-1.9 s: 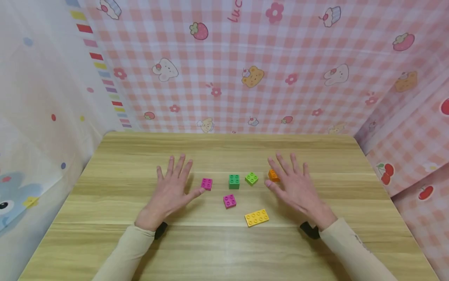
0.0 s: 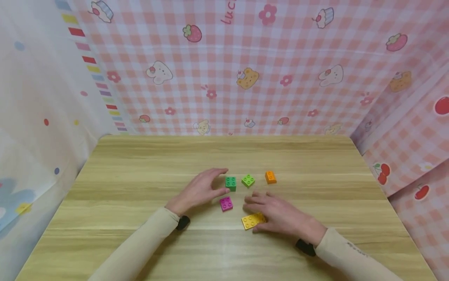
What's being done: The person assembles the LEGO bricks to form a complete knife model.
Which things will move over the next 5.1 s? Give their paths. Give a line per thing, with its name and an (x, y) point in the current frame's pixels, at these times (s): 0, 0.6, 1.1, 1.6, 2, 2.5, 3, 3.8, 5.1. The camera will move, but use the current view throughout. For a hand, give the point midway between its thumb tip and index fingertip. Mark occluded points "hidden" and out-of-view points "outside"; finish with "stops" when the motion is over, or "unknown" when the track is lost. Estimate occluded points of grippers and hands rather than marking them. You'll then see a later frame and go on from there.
dark green square brick: (231, 183) (231, 183) (230, 184) (229, 188) (228, 202) (224, 220) (229, 216) stops
long yellow plate brick: (253, 220) (253, 218) (256, 210) (261, 199) (261, 196) (260, 196) (259, 197) (241, 208) (231, 212)
left hand: (228, 178) (230, 179) (229, 180) (228, 185) (227, 199) (223, 216) (229, 212) (221, 210) (224, 210)
right hand: (246, 216) (249, 217) (252, 208) (257, 198) (256, 195) (256, 195) (254, 196) (237, 206) (227, 210)

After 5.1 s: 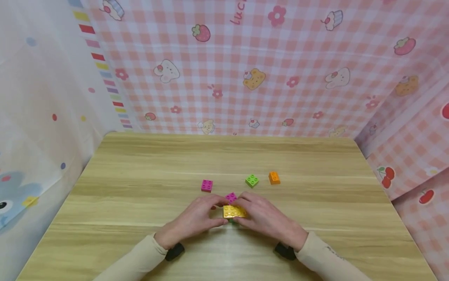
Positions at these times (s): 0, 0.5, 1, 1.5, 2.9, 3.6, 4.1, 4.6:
magenta square brick: (232, 199) (232, 199) (232, 199) (232, 199) (237, 196) (242, 194) (239, 198) (238, 204)
right hand: (231, 209) (236, 209) (236, 210) (235, 206) (234, 194) (239, 192) (237, 196) (235, 202)

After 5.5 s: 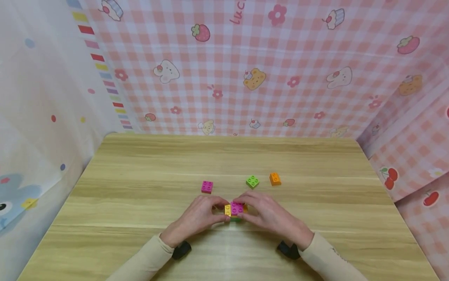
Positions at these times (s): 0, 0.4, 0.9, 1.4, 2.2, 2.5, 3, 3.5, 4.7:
magenta square brick: (207, 187) (207, 187) (207, 187) (207, 187) (207, 187) (207, 187) (207, 187) (207, 187) (217, 193)
left hand: (228, 209) (228, 209) (229, 209) (228, 209) (221, 199) (216, 189) (210, 183) (209, 184) (217, 191)

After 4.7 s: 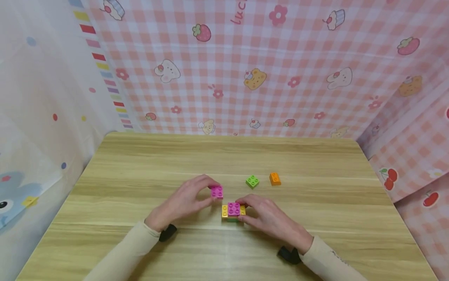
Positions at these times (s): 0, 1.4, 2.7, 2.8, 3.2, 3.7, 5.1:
magenta square brick: (217, 192) (234, 206) stops
left hand: (217, 191) (232, 205) stops
right hand: (236, 207) (235, 207) (235, 205) (235, 205) (235, 205) (235, 205) (246, 179)

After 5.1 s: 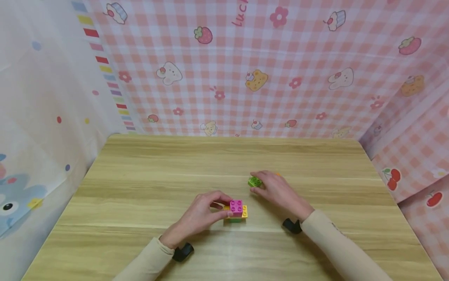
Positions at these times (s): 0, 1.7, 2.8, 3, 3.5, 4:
lime green square brick: (255, 182) (257, 186) (248, 193) (245, 196) (240, 202) (238, 204)
right hand: (248, 180) (251, 187) (243, 192) (241, 194) (236, 200) (234, 203)

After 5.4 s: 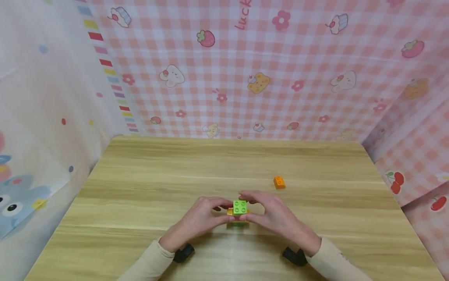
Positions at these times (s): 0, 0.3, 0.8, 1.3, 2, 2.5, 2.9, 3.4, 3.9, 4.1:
orange brick: (279, 182) (279, 182) (279, 182) (279, 182) (278, 181) (275, 181) (273, 180) (267, 184) (259, 190) (254, 193)
right hand: (238, 203) (245, 198) (264, 183) (273, 177) (273, 178) (272, 178) (270, 178) (264, 181) (256, 187) (252, 191)

